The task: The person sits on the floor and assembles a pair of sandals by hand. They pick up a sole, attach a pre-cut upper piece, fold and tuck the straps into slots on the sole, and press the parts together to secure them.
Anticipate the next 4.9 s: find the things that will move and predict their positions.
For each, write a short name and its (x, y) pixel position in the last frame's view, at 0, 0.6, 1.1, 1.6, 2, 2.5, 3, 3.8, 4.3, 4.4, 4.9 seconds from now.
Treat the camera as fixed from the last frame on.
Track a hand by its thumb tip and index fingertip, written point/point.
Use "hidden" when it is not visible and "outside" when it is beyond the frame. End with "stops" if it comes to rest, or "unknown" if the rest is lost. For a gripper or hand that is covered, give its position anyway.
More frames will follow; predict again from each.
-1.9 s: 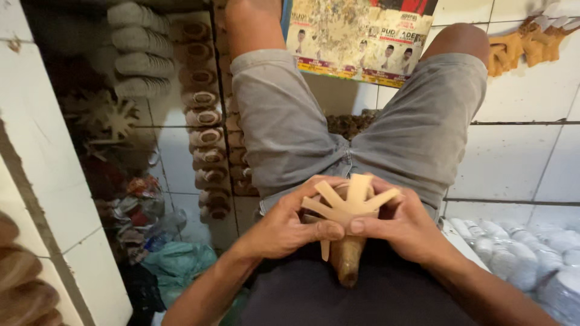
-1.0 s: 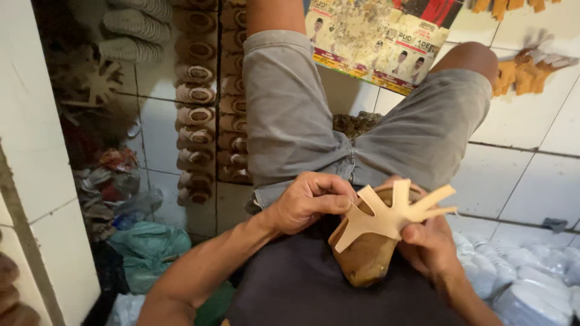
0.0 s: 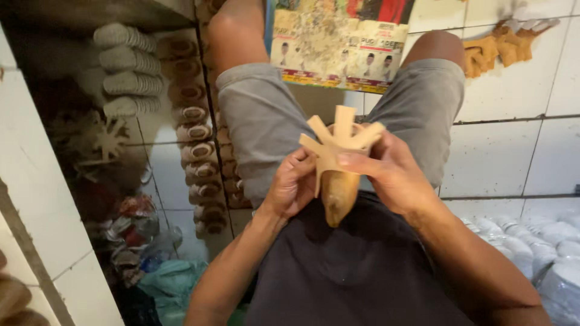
tan sandal on wooden shoe last: (341, 168) (364, 219) (372, 231) (348, 221) (335, 227) (340, 231) (337, 235) (343, 247) (339, 256) (337, 248) (313, 242)
left hand: (312, 154)/(326, 149) (336, 200)/(340, 199) (346, 214)/(352, 197) (327, 222)/(329, 159) (332, 212)/(326, 186) (341, 228)/(335, 200) (332, 234)/(329, 201) (340, 262)/(331, 227) (337, 272)/(331, 237) (333, 259)/(323, 222) (289, 233)/(286, 202)
right hand: (345, 159)/(343, 132) (395, 202)/(367, 175) (411, 233)/(383, 204) (360, 233)/(356, 160) (353, 205)/(337, 165) (344, 185)/(354, 189) (347, 190)/(342, 187) (366, 248)/(353, 225) (367, 261)/(351, 237) (371, 243)/(348, 223) (328, 207)/(320, 202)

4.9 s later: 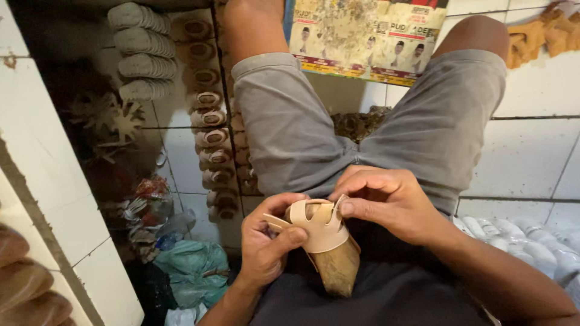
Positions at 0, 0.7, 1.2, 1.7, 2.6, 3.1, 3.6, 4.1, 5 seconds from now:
tan sandal on wooden shoe last: (328, 243) (334, 259) (342, 247) (346, 252) (361, 247) (368, 253) (365, 249) (360, 256) (369, 171)
left hand: (303, 232)/(301, 198) (316, 266)/(315, 226) (331, 243)/(327, 208) (338, 256)/(336, 214) (356, 244)/(336, 203) (345, 227)/(355, 215) (339, 227)/(353, 197) (341, 230)/(344, 230) (343, 130)/(353, 113)
right hand: (346, 208)/(337, 201) (345, 228)/(322, 208) (379, 232)/(360, 199) (367, 214)/(365, 220) (383, 249)/(390, 159) (398, 252)/(394, 153) (391, 246)/(382, 157) (385, 259)/(379, 158) (382, 148)/(360, 143)

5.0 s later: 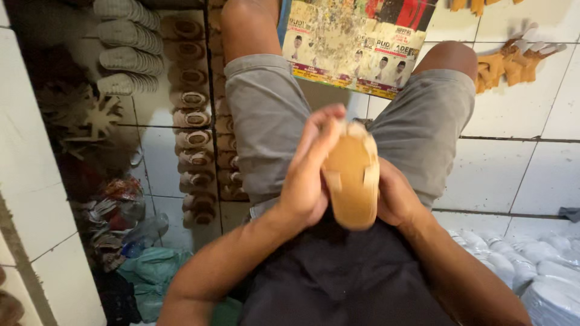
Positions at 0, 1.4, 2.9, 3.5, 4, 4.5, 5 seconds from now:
tan sandal on wooden shoe last: (352, 177) (343, 116) (352, 162) (350, 178) (381, 241) stops
left hand: (330, 134)/(340, 119) (323, 135)/(330, 86) (327, 106)/(375, 117) (322, 160)/(343, 154) (352, 244)/(357, 229) (354, 237)/(361, 223) (351, 218)/(357, 219)
right hand: (363, 157)/(343, 151) (375, 130)/(352, 100) (383, 135)/(380, 107) (366, 167)/(360, 146) (414, 243)/(393, 210) (415, 238)/(392, 211) (412, 227)/(388, 202)

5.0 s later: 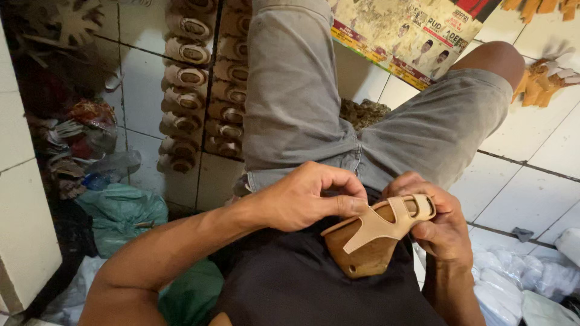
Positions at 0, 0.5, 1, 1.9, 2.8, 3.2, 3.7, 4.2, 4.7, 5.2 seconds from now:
tan sandal on wooden shoe last: (379, 233) (378, 238) (387, 259) (384, 160) (415, 117) (402, 30) (414, 4) stops
tan heel strap piece: hidden hidden hidden hidden hidden hidden outside outside (516, 17) (420, 66)
left hand: (362, 208)/(364, 208) (359, 216)/(361, 216) (365, 258)/(399, 239) (360, 149)/(377, 111) (388, 114)/(387, 53) (387, 43)/outside (324, 41)/(320, 11) (330, 46)/(332, 31) outside (407, 75)/(421, 79)
right hand: (420, 229)/(398, 197) (419, 240)/(399, 206) (425, 275)/(413, 244) (428, 160)/(388, 128) (401, 140)/(398, 118) (462, 86)/(468, 72) outside outside (491, 101)/(474, 85) (488, 118)/(500, 72)

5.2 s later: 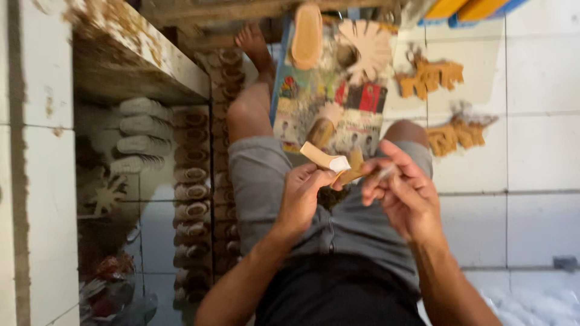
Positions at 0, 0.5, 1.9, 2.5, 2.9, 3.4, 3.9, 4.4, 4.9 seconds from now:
tan sandal on wooden shoe last: (323, 129) (323, 129) (323, 129) (330, 118) (328, 130) (348, 157) (340, 170) stops
tan heel strap piece: (335, 164) (340, 181) (351, 191) (360, 192) (376, 183) (362, 169) (367, 179) (361, 178) (359, 180)
left hand: (330, 171)/(341, 170) (333, 195)/(337, 199) (338, 178)/(340, 170) (339, 117)/(322, 91) (345, 120)/(334, 109) (342, 153)/(350, 147) (353, 188)/(340, 154) (345, 186)/(332, 157) (336, 170)/(338, 156)
right hand: (390, 181)/(382, 153) (364, 188)/(379, 152) (368, 189)/(369, 183) (376, 193)/(380, 189) (389, 190)/(395, 187) (371, 184)/(386, 162) (362, 207)/(382, 178) (352, 204)/(375, 179) (361, 193)/(377, 171)

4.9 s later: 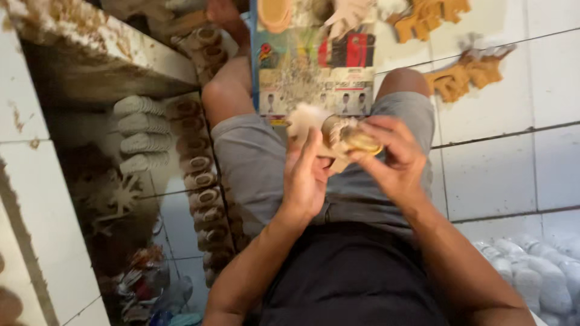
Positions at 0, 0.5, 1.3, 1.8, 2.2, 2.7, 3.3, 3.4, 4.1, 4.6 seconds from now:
tan sandal on wooden shoe last: (328, 133) (315, 144) (317, 140) (304, 158) (324, 125) (343, 87) (238, 156) (237, 156) (244, 159) (246, 158)
tan heel strap piece: (344, 140) (339, 149) (333, 147) (326, 158) (349, 135) (357, 119) (243, 148) (239, 147) (245, 150) (256, 149)
left hand: (318, 134)/(320, 119) (325, 162)/(315, 131) (303, 148)/(305, 131) (308, 182)/(313, 167) (335, 158)/(317, 136) (339, 132)/(325, 127) (244, 154)/(238, 147) (244, 154)/(237, 146) (250, 156)/(245, 149) (253, 156)/(246, 153)
right hand: (350, 154)/(362, 127) (339, 177)/(349, 150) (342, 159)/(347, 131) (332, 188)/(336, 162) (360, 142)/(359, 122) (371, 129)/(363, 124) (248, 151)/(239, 137) (246, 149)/(241, 139) (249, 147)/(250, 141) (251, 140)/(251, 136)

